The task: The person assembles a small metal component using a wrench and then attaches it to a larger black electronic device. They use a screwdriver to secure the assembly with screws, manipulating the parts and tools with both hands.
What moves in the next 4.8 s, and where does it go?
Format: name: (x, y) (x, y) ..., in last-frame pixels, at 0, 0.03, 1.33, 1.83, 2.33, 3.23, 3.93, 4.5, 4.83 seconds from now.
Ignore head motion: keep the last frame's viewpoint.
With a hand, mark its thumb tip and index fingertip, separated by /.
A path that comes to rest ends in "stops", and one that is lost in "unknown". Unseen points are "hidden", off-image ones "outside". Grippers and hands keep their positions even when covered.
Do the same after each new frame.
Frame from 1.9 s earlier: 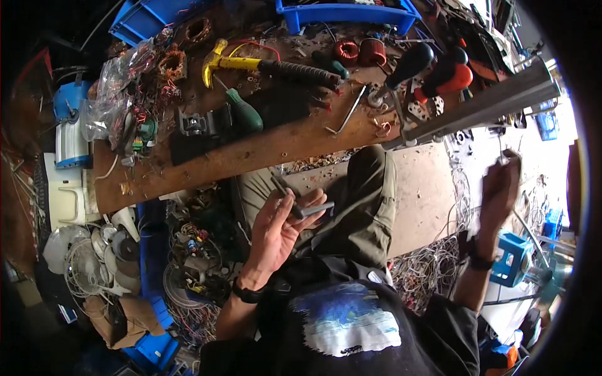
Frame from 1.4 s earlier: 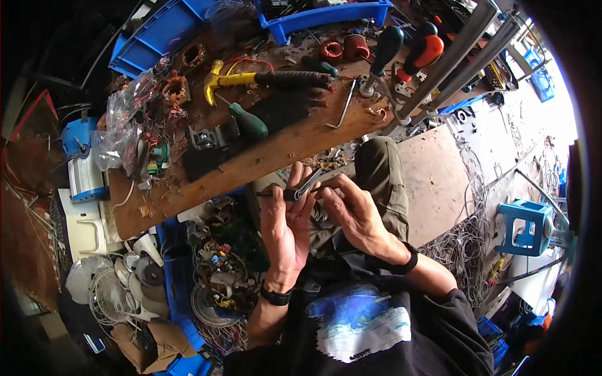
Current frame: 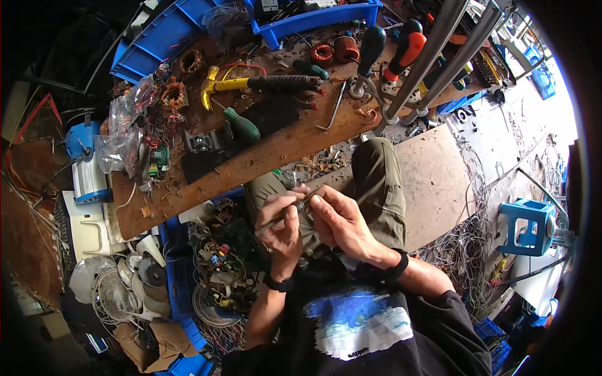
thin metal shaft: (277, 219) (275, 224) (302, 207) (299, 208) (302, 212) (286, 211) (293, 204) (280, 212) (267, 217)
metal lever arm with ring end: (299, 203) (299, 204) (319, 195) (323, 201) (321, 225) (312, 224) hidden hidden (288, 226)
small hex key: (314, 193) (314, 193) hidden (328, 196) (333, 213) (330, 206) (332, 205) (312, 211) hidden
left hand: (291, 205)/(285, 200) (291, 206)/(289, 198) (305, 187)/(319, 190) (304, 188)/(326, 194) (313, 194)/(328, 211) (297, 197)/(304, 208) (302, 193)/(307, 205) (287, 202)/(294, 209) (274, 203)/(290, 211)
right hand: (317, 198)/(311, 210) (316, 198)/(310, 211) (332, 190)/(332, 191) (334, 201)/(333, 196) (339, 221)/(333, 209) (316, 210)/(319, 210) (316, 208)/(319, 207) (300, 216)/(305, 212) (301, 204)/(304, 204)

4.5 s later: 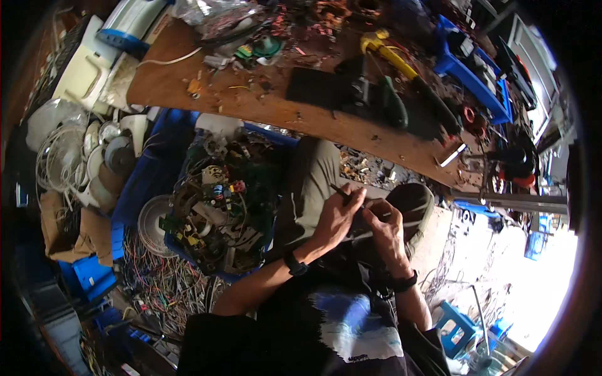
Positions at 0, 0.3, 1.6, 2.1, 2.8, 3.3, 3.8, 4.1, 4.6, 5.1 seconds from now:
thin metal shaft: (344, 195) (332, 191) (360, 191) (368, 193) (370, 203) (373, 211) (360, 192) (362, 189) (362, 200) (370, 197)
metal lever arm with ring end: hidden (347, 213) (379, 208) (374, 221) (376, 228) (383, 230) (382, 216) (381, 209) (378, 219) (386, 220)
small hex key: (375, 214) hidden (390, 212) (396, 219) (403, 219) (408, 228) (392, 216) (385, 211) (391, 209) (397, 208)
left hand: (362, 192)/(357, 201) (350, 184)/(356, 200) (376, 198)/(376, 195) (379, 197)/(379, 203) (382, 212)/(379, 214) (388, 220)/(388, 224) (378, 197)/(381, 194) (378, 192)/(384, 189) (377, 207)/(381, 206) (389, 206)/(394, 201)
right hand: (363, 212)/(365, 210) (377, 203)/(371, 204) (395, 205)/(379, 217) (396, 230)/(403, 211) (403, 238)/(409, 224) (407, 233)/(433, 202) (404, 236)/(400, 226) (379, 228)/(384, 215) (424, 218)/(429, 211) (383, 230)/(390, 217)

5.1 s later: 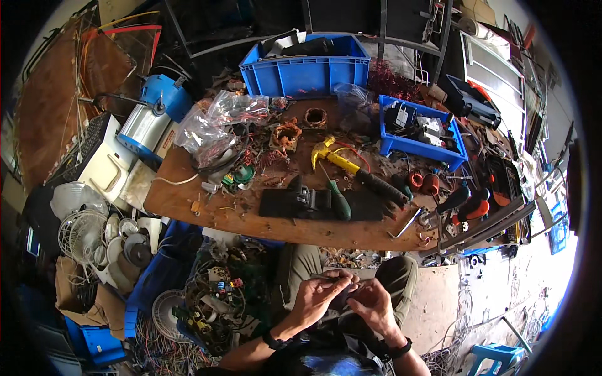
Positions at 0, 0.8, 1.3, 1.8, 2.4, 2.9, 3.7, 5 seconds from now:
thin metal shaft: (328, 278) (325, 277) (327, 280) (329, 280) (326, 283) (328, 283) (329, 281) (275, 278)
metal lever arm with ring end: (345, 293) (344, 292) (345, 299) (341, 305) (345, 295) (345, 295) (347, 294) (295, 291)
small hex key: (360, 282) (359, 287) (358, 291) (358, 289) (359, 287) (359, 286) (367, 281) (315, 273)
left hand: (344, 282)/(351, 277) (340, 280)/(344, 275) (340, 281)/(346, 282) (344, 282)/(345, 287) (342, 287)/(342, 284) (345, 288)/(343, 285) (344, 287)/(343, 283) (281, 278)/(284, 272)
right hand: (350, 302)/(355, 291) (352, 309)/(351, 301) (363, 292)/(366, 282) (360, 303)/(362, 293) (354, 291)/(352, 289) (355, 290)/(353, 287) (356, 290)/(355, 286) (313, 281)/(303, 278)

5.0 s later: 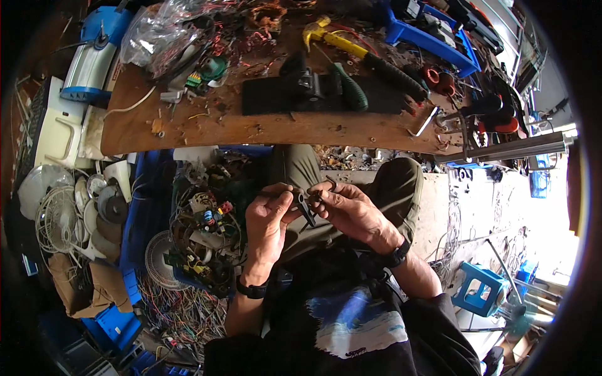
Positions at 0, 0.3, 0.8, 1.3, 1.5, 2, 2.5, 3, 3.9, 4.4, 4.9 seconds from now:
thin metal shaft: (277, 196) (249, 205) (228, 212) (224, 221) (222, 227) (223, 222) (238, 224) (248, 229) (246, 224) (257, 226) (250, 243)
metal lever arm with ring end: (306, 209) (275, 216) (256, 219) (245, 226) (246, 228) (264, 206) (265, 197) (270, 196) (269, 201) (274, 215) (258, 238)
small hex key: (329, 183) (311, 187) (275, 198) (276, 202) (276, 204) (277, 208) (276, 199) (283, 202) (283, 206) hidden hidden
left hand: (285, 195)/(287, 186) (252, 204)/(255, 196) (225, 211)/(235, 203) (219, 217)/(225, 216) (212, 225)/(221, 223) (217, 222)/(219, 219) (241, 224)/(234, 218) (253, 229)/(246, 222) (250, 227)/(245, 217) (264, 227)/(265, 220) (247, 233)/(252, 233)
right hand: (328, 194)/(314, 191) (306, 196)/(295, 195) (281, 189)/(273, 189) (253, 238)/(256, 234) (252, 241)/(256, 238) (269, 223)/(269, 226) (268, 220)/(265, 219) (271, 221)/(267, 223) (278, 220)/(268, 225) (281, 230)/(288, 219) (284, 222)/(282, 213)

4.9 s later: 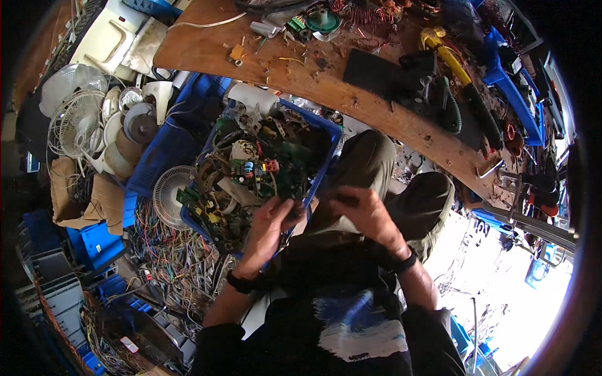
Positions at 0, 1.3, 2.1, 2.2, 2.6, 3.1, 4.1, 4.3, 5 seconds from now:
thin metal shaft: (288, 212) (262, 141) hidden hidden hidden hidden hidden hidden hidden
metal lever arm with ring end: (298, 211) (270, 138) hidden hidden hidden hidden hidden hidden hidden
small hex key: hidden (393, 185) (484, 224) (483, 251) (524, 276) (561, 225) (556, 185) stops
left hand: (290, 201)/(294, 203) (264, 144)/(260, 135) (294, 169)/(294, 162) (310, 169)/(308, 161) (367, 163)/(364, 153) (334, 173)/(331, 163) (319, 190)/(316, 180) stops
right hand: (332, 205)/(333, 195) (402, 187)/(398, 181) (462, 232)/(455, 228) (475, 244)/(469, 241) (520, 275)/(522, 271) (556, 221)/(556, 218) (552, 182)/(551, 180) (548, 183)/(549, 180) (546, 183)/(547, 180)

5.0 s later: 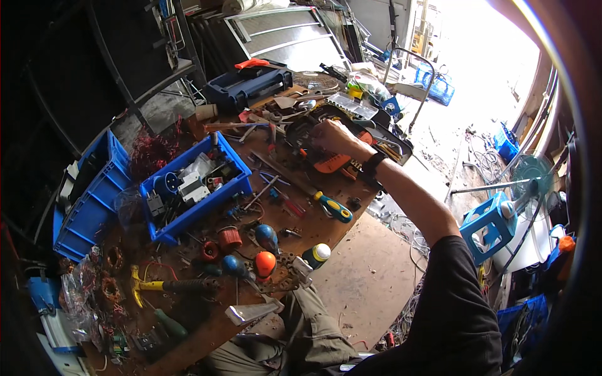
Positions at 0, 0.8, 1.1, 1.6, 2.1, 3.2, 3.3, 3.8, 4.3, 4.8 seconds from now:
right hand: (315, 142)/(314, 138) (320, 148)/(321, 143) (320, 150)/(320, 144) (324, 154)/(324, 147) (323, 160)/(325, 151) (326, 154)/(328, 147) (327, 155)/(328, 148) (326, 161)/(328, 155) stops

